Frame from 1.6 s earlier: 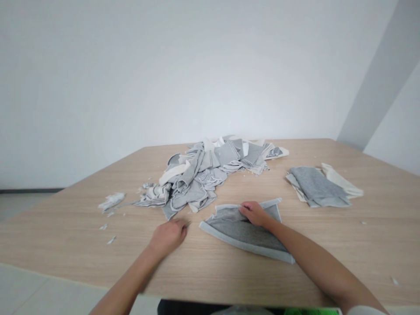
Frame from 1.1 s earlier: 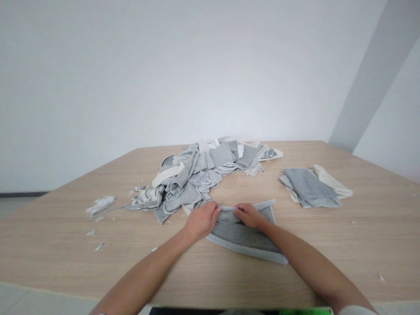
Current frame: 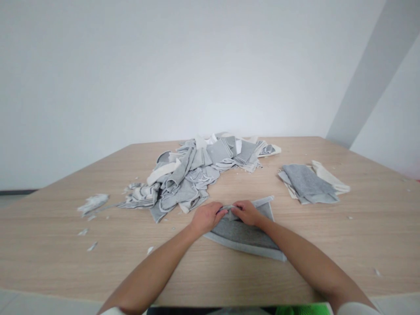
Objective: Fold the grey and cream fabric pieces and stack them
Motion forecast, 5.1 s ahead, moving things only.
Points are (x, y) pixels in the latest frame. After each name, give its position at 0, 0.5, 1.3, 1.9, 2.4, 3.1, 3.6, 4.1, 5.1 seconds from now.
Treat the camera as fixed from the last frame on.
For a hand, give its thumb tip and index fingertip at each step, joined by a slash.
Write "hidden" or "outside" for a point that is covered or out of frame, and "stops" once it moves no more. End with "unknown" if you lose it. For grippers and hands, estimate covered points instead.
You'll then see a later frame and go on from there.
grey fabric piece with pale trim: (245, 234) (245, 233) (245, 233) (244, 233) (243, 233) (243, 233) (242, 232) (242, 232) (231, 213)
purple thread snips: (220, 211) (221, 210) (213, 205) (208, 201) (207, 203) hidden hidden hidden (192, 216)
left hand: (226, 212)/(222, 211) (226, 212)/(221, 213) (226, 212)/(220, 214) (212, 200)/(205, 202) (211, 205)/(203, 207) (209, 205)/(202, 206) (208, 205)/(203, 206) (206, 201)/(204, 203) (231, 206)/(232, 205)
right hand: (232, 209)/(236, 216) (231, 210)/(235, 216) (231, 210)/(234, 217) (232, 210)/(236, 217) (231, 210)/(236, 217) (231, 210)/(236, 217) (231, 210)/(236, 217) (237, 211)/(232, 212) (243, 166)/(235, 164)

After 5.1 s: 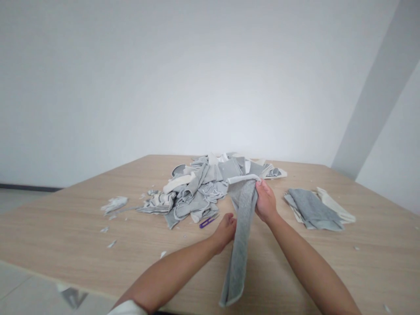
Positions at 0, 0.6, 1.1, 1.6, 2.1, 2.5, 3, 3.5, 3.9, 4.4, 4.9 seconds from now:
grey fabric piece with pale trim: (243, 223) (246, 224) (249, 229) (244, 225) (246, 247) (241, 230) (243, 237) (243, 244) (236, 238) (239, 239) (247, 235)
left hand: (244, 218)/(243, 218) (253, 223)/(254, 229) (222, 207)/(224, 202) (219, 205)/(221, 202) (213, 221)/(214, 206) (200, 211)/(199, 203) (202, 217)/(205, 211) (199, 221)/(198, 205) (189, 218)/(192, 213) (194, 221)/(191, 222) (204, 221)/(203, 217)
right hand: (257, 182)/(250, 181) (265, 180)/(260, 178) (268, 198)/(268, 202) (272, 216)/(269, 203) (273, 230)/(271, 220) (283, 233)/(279, 213) (285, 228)/(281, 217) (281, 233)/(279, 234) (282, 234)/(275, 231) (282, 231)/(278, 229) (292, 229)/(285, 226)

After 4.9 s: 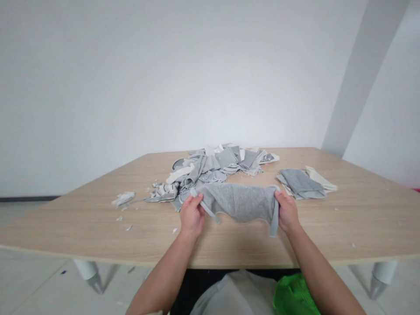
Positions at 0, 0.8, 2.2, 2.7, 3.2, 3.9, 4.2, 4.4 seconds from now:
grey fabric piece with pale trim: (239, 202) (239, 210) (244, 213) (246, 216) (248, 217) (245, 216) stops
left hand: (203, 195)/(202, 192) (194, 197)/(196, 196) (214, 208)/(216, 199) (215, 208)/(216, 206) (221, 218)/(217, 219) (216, 214)/(209, 210) (221, 206)/(212, 210) (219, 202)/(210, 210)
right hand: (274, 193)/(270, 193) (283, 194)/(281, 192) (271, 208)/(268, 207) (275, 213)/(273, 208) (276, 222)/(283, 226) (276, 222)/(286, 227) (267, 213)/(278, 219) (267, 208)/(277, 216)

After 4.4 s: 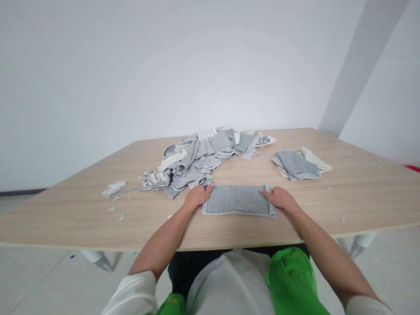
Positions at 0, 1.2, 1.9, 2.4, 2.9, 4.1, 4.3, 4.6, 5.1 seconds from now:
grey fabric piece with pale trim: (239, 200) (242, 200) (244, 190) (244, 188) (241, 179) (248, 207) (247, 207) (246, 207) (261, 192)
left hand: (213, 188)/(205, 195) (214, 194)/(218, 189) (210, 184)/(213, 179) (208, 179)/(209, 178) (207, 169)/(208, 170) (240, 246)/(241, 242) (240, 247)/(242, 242) (242, 246)/(245, 241) (251, 197)/(259, 200)
right hand: (262, 192)/(271, 198) (268, 193)/(270, 189) (273, 179)/(268, 177) (274, 177)/(270, 174) (271, 167)/(271, 168) (278, 182)/(271, 180) (280, 179)/(273, 178) (256, 197)/(254, 187) (258, 209)/(249, 201)

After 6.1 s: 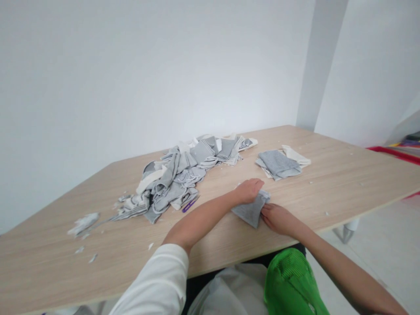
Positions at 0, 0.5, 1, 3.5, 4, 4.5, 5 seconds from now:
grey fabric piece with pale trim: (250, 210) (249, 208) (248, 205) (285, 164) stops
left hand: (256, 192)/(263, 188) (242, 199)/(244, 200) (240, 204)/(240, 206) (226, 203)/(227, 200) (222, 206)/(222, 206) (183, 189)/(185, 183) (167, 190)/(167, 186)
right hand: (264, 216)/(260, 215) (260, 210)/(258, 208) (255, 195)/(259, 191) (290, 165)/(292, 166) (278, 176)/(279, 177) (275, 179)/(276, 181) (276, 179)/(277, 181)

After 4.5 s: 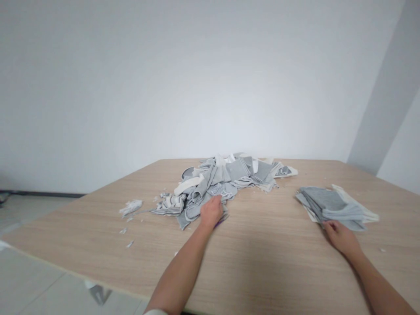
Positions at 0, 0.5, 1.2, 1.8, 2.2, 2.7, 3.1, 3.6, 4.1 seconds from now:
grey fabric piece with ruffled edges: (223, 191) (223, 191) (228, 190) (227, 192) (236, 193) (270, 253) (275, 264) (277, 261) (273, 248)
left hand: (220, 203)/(221, 198) (204, 199)/(205, 195) (222, 196)/(221, 198) (219, 187)/(221, 187) (229, 179)/(231, 176) (254, 207)/(254, 204) (260, 215)/(253, 226) (273, 241)/(271, 243) (258, 220)/(249, 221)
right hand: (324, 225)/(324, 227) (325, 225)/(325, 227) (324, 224)/(323, 226) (324, 224)/(323, 227) (298, 221)/(295, 214) (263, 217)/(259, 221) (264, 230)/(261, 238) (278, 218)/(271, 237) (271, 224)/(271, 228)

